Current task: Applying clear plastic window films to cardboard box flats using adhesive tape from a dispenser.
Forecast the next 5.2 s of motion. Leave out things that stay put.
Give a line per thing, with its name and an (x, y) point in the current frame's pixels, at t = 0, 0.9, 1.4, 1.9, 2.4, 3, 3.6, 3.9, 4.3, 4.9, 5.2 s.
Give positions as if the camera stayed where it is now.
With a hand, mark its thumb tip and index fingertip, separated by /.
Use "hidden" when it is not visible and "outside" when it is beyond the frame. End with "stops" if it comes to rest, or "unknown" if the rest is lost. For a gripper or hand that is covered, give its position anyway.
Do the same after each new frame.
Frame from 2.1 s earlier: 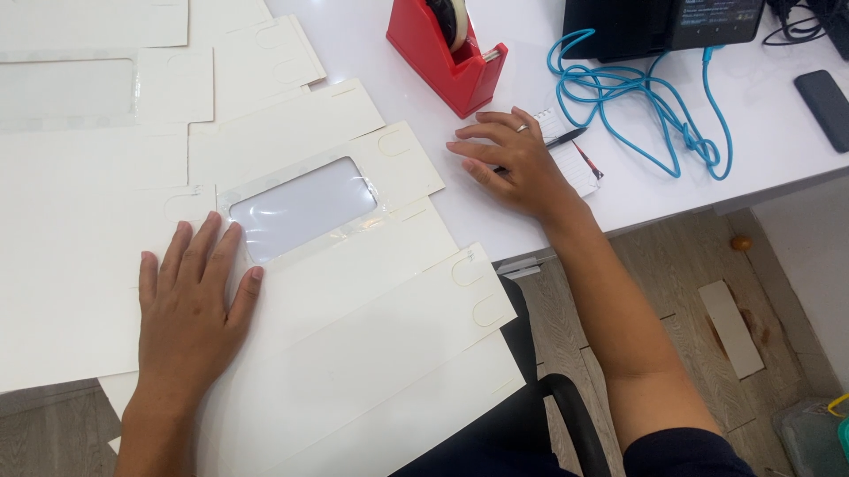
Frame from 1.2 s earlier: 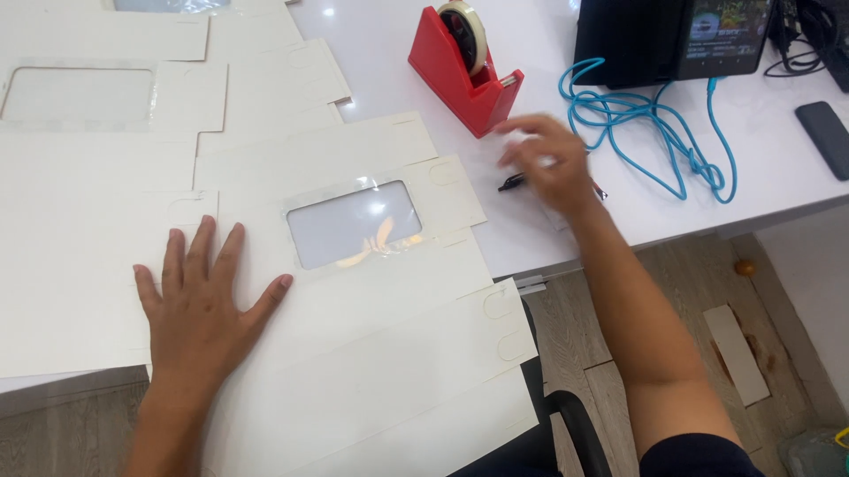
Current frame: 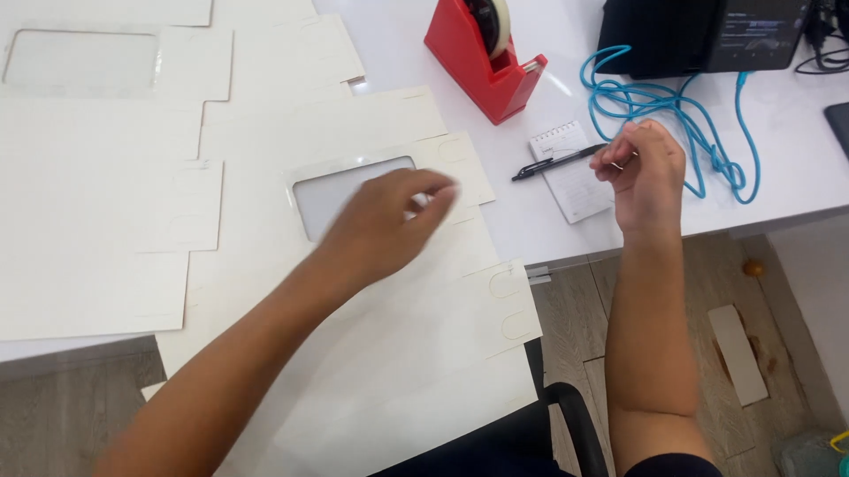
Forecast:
strip of clear tape: (584, 106) (584, 140) (486, 178) (348, 163) (344, 152) (341, 151) (338, 146) (340, 151) (340, 156) stops
left hand: (442, 192)/(443, 182) (546, 98)/(547, 114) (464, 143)/(439, 91) (287, 167)/(287, 167) (282, 164)/(279, 164) (278, 159)/(274, 161) (270, 154)/(263, 158) (276, 165)/(263, 156) (281, 171)/(254, 156) stops
right hand: (627, 127)/(620, 156) (617, 160)/(605, 180) (521, 216)/(511, 231) (409, 164)/(423, 171) (397, 137)/(407, 151) (406, 131)/(398, 133) (402, 129)/(404, 131) (394, 134)/(406, 117) (393, 140)/(406, 118) stops

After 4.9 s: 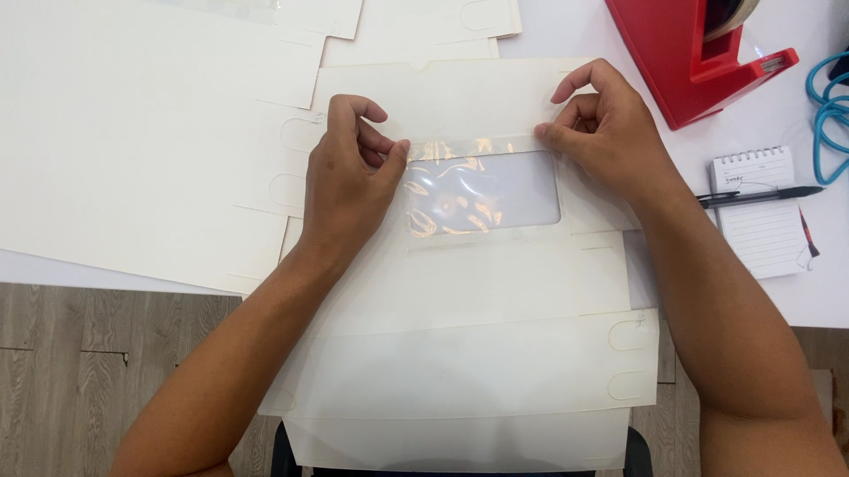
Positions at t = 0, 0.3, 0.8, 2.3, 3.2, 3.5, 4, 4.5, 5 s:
strip of clear tape: (472, 143) (473, 143) (471, 144) (454, 146) (478, 143) (472, 143) (487, 132) stops
left hand: (401, 147)/(378, 127) (400, 146)/(379, 127) (401, 148)/(384, 127) (400, 142)/(371, 107) (414, 163)/(399, 125) (425, 180)/(401, 102) (428, 179)/(398, 98) (431, 180)/(396, 93) (387, 139)/(412, 128)
right hand: (539, 130)/(560, 107) (539, 131)/(560, 107) (537, 131)/(557, 110) (544, 133)/(564, 99) (554, 135)/(548, 126) (526, 133)/(517, 117) (443, 138)/(428, 125) (437, 151)/(432, 140) (655, 374)/(625, 349)

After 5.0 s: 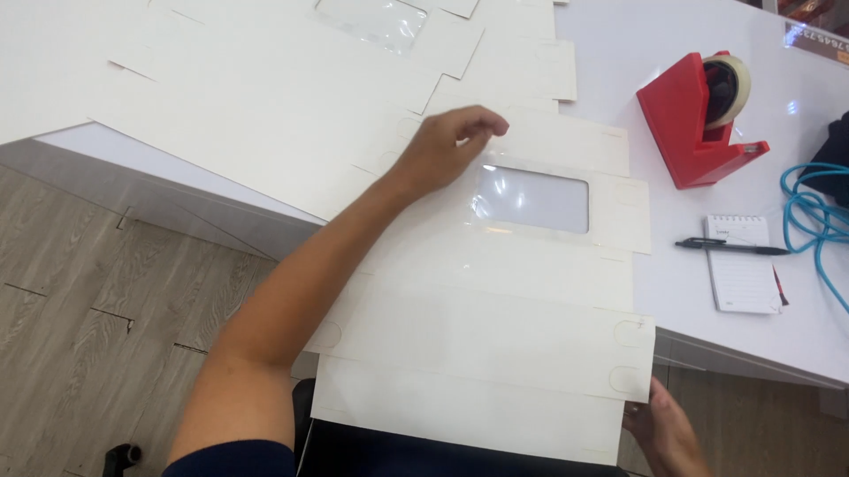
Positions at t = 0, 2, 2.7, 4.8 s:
white cardboard box flat with window: (491, 272) (376, 230) (384, 261) (409, 256)
white cardboard box flat with window: (285, 80) hidden (468, 130) hidden
left hand: (481, 135)/(500, 130) (417, 316)/(416, 268) (434, 294)/(427, 252) (396, 304)/(435, 289)

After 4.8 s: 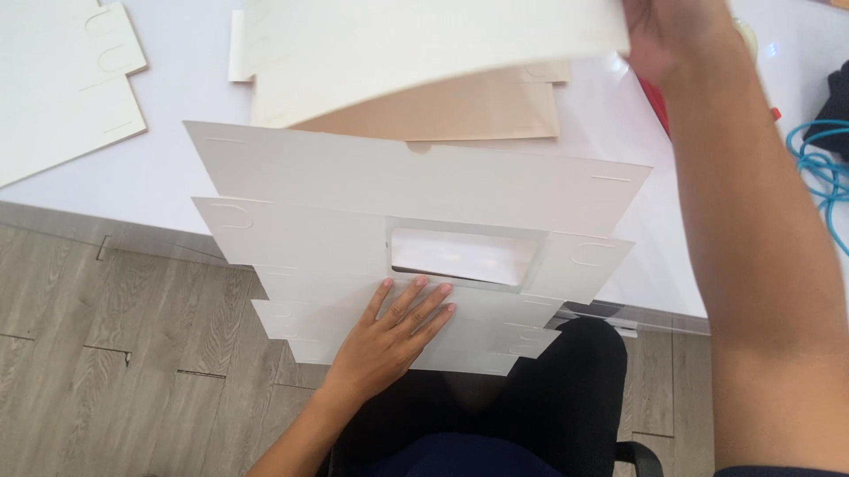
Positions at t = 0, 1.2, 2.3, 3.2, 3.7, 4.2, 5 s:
white cardboard box flat with window: (418, 265) (434, 261) (446, 272) (433, 266) (444, 251) (434, 259) (457, 256)
white cardboard box flat with window: hidden (463, 40) outside (379, 52) stops
black pen: (749, 219) (749, 219) (749, 219) (749, 219) (749, 219) (749, 219) (779, 220)
left hand: (415, 323)/(455, 304) (420, 328)/(457, 308) (418, 326)/(456, 311) (444, 322)/(473, 303) (487, 320)/(524, 292) (528, 305)/(553, 268) (564, 295)/(590, 261)

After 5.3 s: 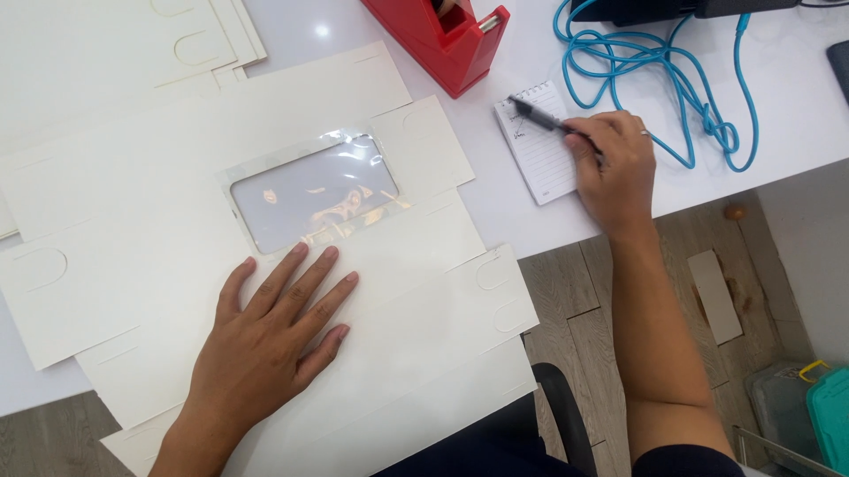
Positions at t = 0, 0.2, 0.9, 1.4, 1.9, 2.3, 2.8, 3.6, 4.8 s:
black pen: (550, 123) (706, 89) (636, 146) (599, 143) (597, 142) (634, 132) (624, 136) (588, 150) (594, 148)
left hand: (345, 323)/(355, 274) (342, 327)/(353, 276) (509, 178)/(524, 154) (517, 195)/(532, 162) (513, 196)/(539, 164) (513, 196)/(537, 166) (512, 196)/(536, 165) (513, 203)/(538, 173) (512, 204)/(537, 174)
right hand: (578, 131)/(574, 120) (670, 110)/(667, 104) (555, 137)/(578, 133) (529, 139)/(541, 140) (534, 139)/(544, 139) (574, 121)/(586, 124) (566, 123)/(575, 124) (528, 146)/(535, 145) (535, 142)/(544, 142)

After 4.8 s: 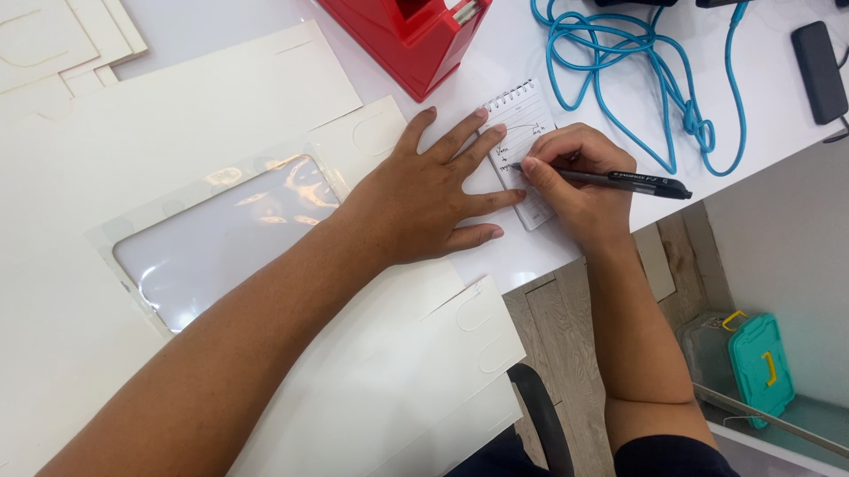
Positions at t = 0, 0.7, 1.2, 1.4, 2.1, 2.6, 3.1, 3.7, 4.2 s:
black pen: (602, 179) (607, 176) (608, 177) (620, 172) (607, 179) (609, 179) (645, 164) (626, 160) (628, 160)
right hand: (524, 159)/(534, 160) (527, 154)/(538, 155) (530, 153)/(541, 157) (537, 152)/(550, 157) (528, 162)/(537, 162) (532, 157)/(541, 159) (568, 130)/(580, 134) (550, 140)/(562, 139) (553, 137)/(566, 138)

